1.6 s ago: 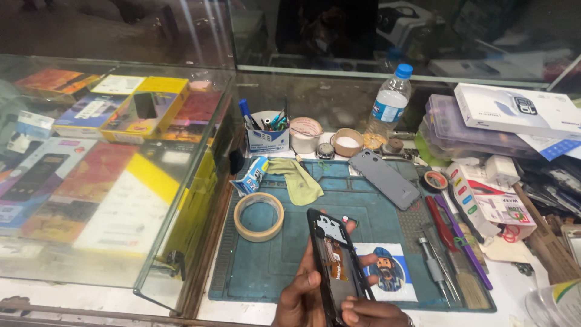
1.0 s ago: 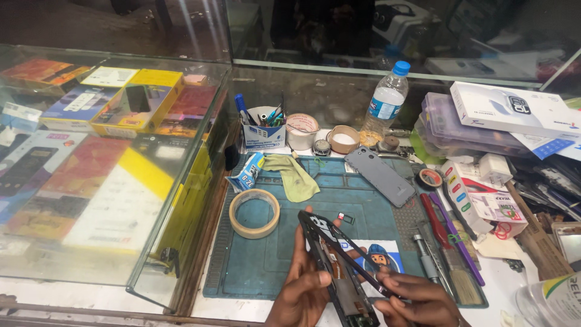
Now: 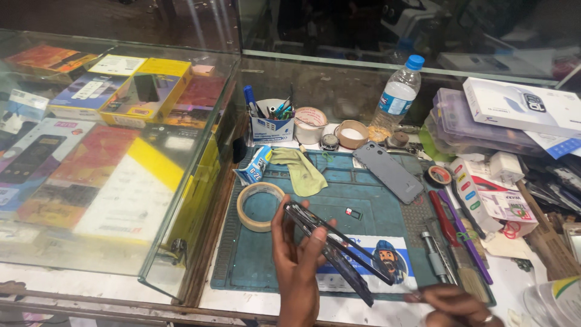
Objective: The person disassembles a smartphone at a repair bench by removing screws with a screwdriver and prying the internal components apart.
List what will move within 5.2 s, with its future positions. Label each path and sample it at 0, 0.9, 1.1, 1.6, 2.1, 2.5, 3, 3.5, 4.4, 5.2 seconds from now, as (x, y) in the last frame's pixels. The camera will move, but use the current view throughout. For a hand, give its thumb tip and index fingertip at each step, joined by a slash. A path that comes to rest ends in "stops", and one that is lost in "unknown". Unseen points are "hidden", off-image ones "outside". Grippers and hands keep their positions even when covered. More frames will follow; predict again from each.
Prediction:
smartphone body with exposed circuit board: (330, 254) (341, 257) (335, 255) (341, 267) (335, 271) (328, 271) (328, 274) (326, 279) (322, 277) (320, 277)
black plastic phone midframe: (341, 243) (347, 252) (341, 251) (354, 268) (354, 264) (353, 261) (352, 260) (341, 260) (344, 259) (344, 264)
thin metal pry tool: (434, 304) (391, 267) (387, 271) (397, 261) (393, 259) (396, 264) (397, 269) (383, 259) (387, 294) (382, 287)
left hand: (321, 233)/(287, 199) (360, 267)/(303, 215) (353, 264)/(296, 215) (339, 263)/(301, 214) (318, 249)/(301, 215) (308, 249)/(298, 215) (309, 254)/(296, 215) (307, 250)/(296, 217) (301, 251)/(298, 219) (297, 252)/(297, 223)
right hand: (427, 302)/(419, 289) (348, 245)/(343, 234) (339, 239)/(335, 229) (337, 235)/(326, 226) (342, 230)/(335, 215) (345, 233)/(340, 214) (350, 237)/(346, 216) (329, 232)/(320, 219) (329, 270)/(332, 224) (338, 260)/(336, 229)

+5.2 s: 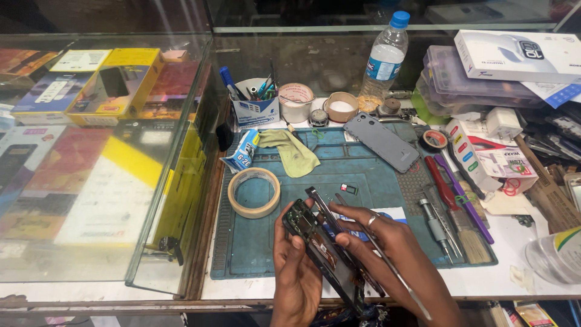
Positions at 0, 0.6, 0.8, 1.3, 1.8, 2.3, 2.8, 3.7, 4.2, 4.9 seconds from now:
smartphone body with exposed circuit board: (322, 255) (321, 254) (320, 253) (320, 254) (317, 255) (314, 257) (313, 258) (311, 256) (315, 252) (311, 261)
black plastic phone midframe: (345, 241) (344, 234) (344, 234) (342, 236) (339, 237) (336, 239) (337, 238) (334, 236) (338, 229) (376, 222)
thin metal pry tool: (386, 259) (373, 295) (367, 297) (366, 298) (366, 299) (342, 308) (353, 303) (345, 303) (360, 295) (427, 256)
left hand: (296, 234)/(295, 204) (297, 232)/(295, 205) (295, 234)/(295, 206) (297, 236)/(293, 207) (294, 239)/(291, 208) (290, 242)/(286, 210) (289, 241)/(287, 208) (286, 240)/(285, 209) (290, 242)/(287, 208) (269, 236)/(287, 205)
right hand: (339, 237)/(334, 206) (341, 267)/(344, 261) (333, 275)/(341, 271) (329, 275)/(338, 270) (331, 274)/(339, 272) (318, 283)/(327, 280) (324, 279)/(330, 273) (320, 280)/(327, 275) (330, 270)/(334, 263) (412, 233)/(405, 213)

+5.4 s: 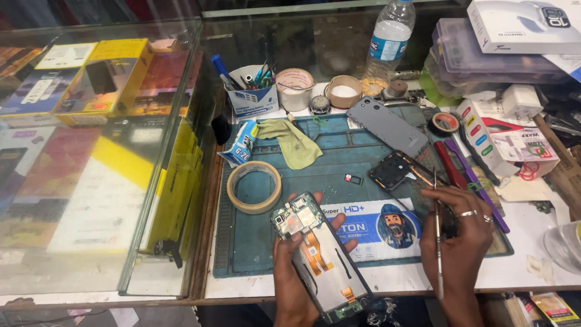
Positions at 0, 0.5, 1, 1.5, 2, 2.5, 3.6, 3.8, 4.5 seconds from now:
smartphone body with exposed circuit board: (321, 257) (324, 255) (327, 256) (330, 258) (332, 259) (332, 261) (339, 201) (329, 214) (352, 198)
thin metal pry tool: (438, 234) (420, 280) (405, 275) (413, 260) (424, 255) (426, 238) (404, 267) (393, 265) (405, 252)
left hand: (294, 233)/(298, 197) (302, 233)/(301, 196) (311, 225)/(304, 197) (319, 229)/(312, 199) (324, 228)/(317, 199) (321, 228)/(321, 199) (280, 215)/(316, 190) (304, 214)/(332, 189) (360, 236)/(352, 203)
right hand: (434, 211)/(429, 194) (385, 232)/(383, 222) (361, 257)/(370, 253) (375, 251)/(383, 249) (382, 247)/(398, 252) (397, 232)/(398, 229) (370, 245)/(377, 229) (366, 246)/(373, 235) (378, 237)/(388, 231)

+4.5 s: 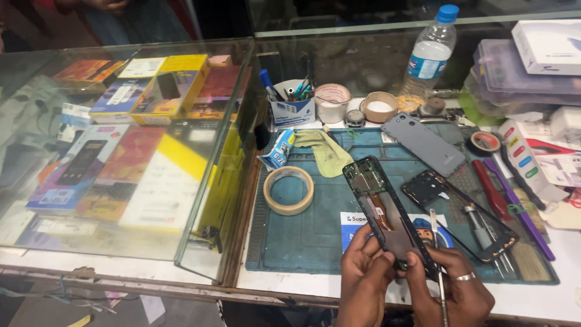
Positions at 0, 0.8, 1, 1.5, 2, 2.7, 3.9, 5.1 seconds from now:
smartphone body with exposed circuit board: (385, 213) (419, 207) (409, 213) (403, 213) (397, 217) (362, 265) (354, 255) (332, 236)
thin metal pry tool: (439, 274) (475, 293) (466, 293) (459, 286) (458, 291) (448, 319) (452, 304) outside
left hand: (392, 252)/(384, 219) (323, 238)/(315, 216) (297, 231)/(293, 215) (294, 220)/(289, 197) (286, 233)/(283, 214) (310, 211)/(348, 186) (300, 221)/(339, 192) (335, 230)/(345, 199)
right hand: (410, 255)/(422, 250) (443, 244)/(443, 240) (435, 247)/(431, 240) (433, 241)/(427, 234) (430, 249)/(425, 241) (403, 294)/(404, 271) (410, 295)/(413, 273) (414, 326)/(426, 323)

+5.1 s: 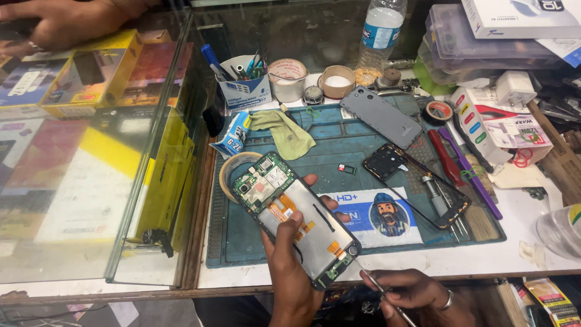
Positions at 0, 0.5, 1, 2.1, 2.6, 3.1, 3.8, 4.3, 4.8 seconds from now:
smartphone body with exposed circuit board: (296, 220) (301, 221) (299, 222) (355, 265) (359, 268) (353, 274) (336, 235) (328, 229) (339, 218)
thin metal pry tool: (387, 296) (388, 296) (383, 297) (447, 256) (441, 259) (445, 264) (377, 265) (391, 262) (407, 271)
left hand: (299, 214)/(308, 180) (303, 215)/(315, 184) (297, 212)/(303, 183) (355, 261)/(364, 222) (351, 270)/(373, 222) (314, 240)/(364, 215) (288, 233)/(327, 196) (269, 222)/(321, 185) (346, 241)/(304, 178)
right hand: (382, 295)/(394, 292) (384, 291)/(398, 296) (373, 307)/(385, 308) (429, 233)/(420, 223) (415, 244)/(421, 226) (406, 242)/(416, 234) (344, 260)/(353, 217) (344, 285)/(365, 209) (370, 270)/(361, 224)

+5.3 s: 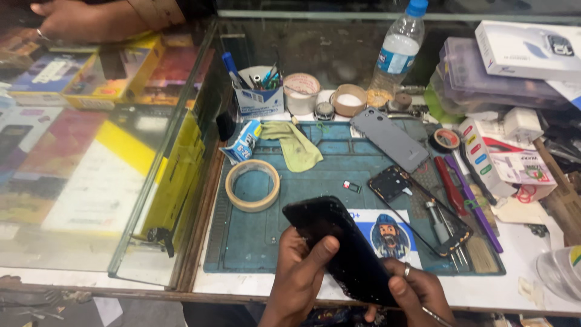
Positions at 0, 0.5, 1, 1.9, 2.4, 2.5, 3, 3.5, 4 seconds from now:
smartphone body with exposed circuit board: (343, 253) (314, 257) (269, 244) (258, 247) (261, 249) (263, 250) (270, 249) (274, 248) (275, 252)
thin metal pry tool: (432, 314) (415, 240) (390, 244) (402, 242) (397, 244) (394, 243) (395, 245) (397, 245) (410, 249)
left hand: (333, 237)/(338, 224) (313, 224)/(309, 204) (227, 225)/(287, 178) (220, 220)/(301, 179) (224, 220)/(304, 182) (230, 212)/(308, 184) (230, 221)/(301, 178) (236, 220)/(301, 179) (239, 222)/(302, 186)
right hand: (395, 279)/(369, 274) (396, 217)/(403, 176) (377, 214)/(381, 184) (388, 214)/(381, 193) (389, 221)/(376, 203) (380, 219)/(375, 204) (383, 217)/(374, 203) (387, 218)/(375, 203) (407, 211)/(406, 183)

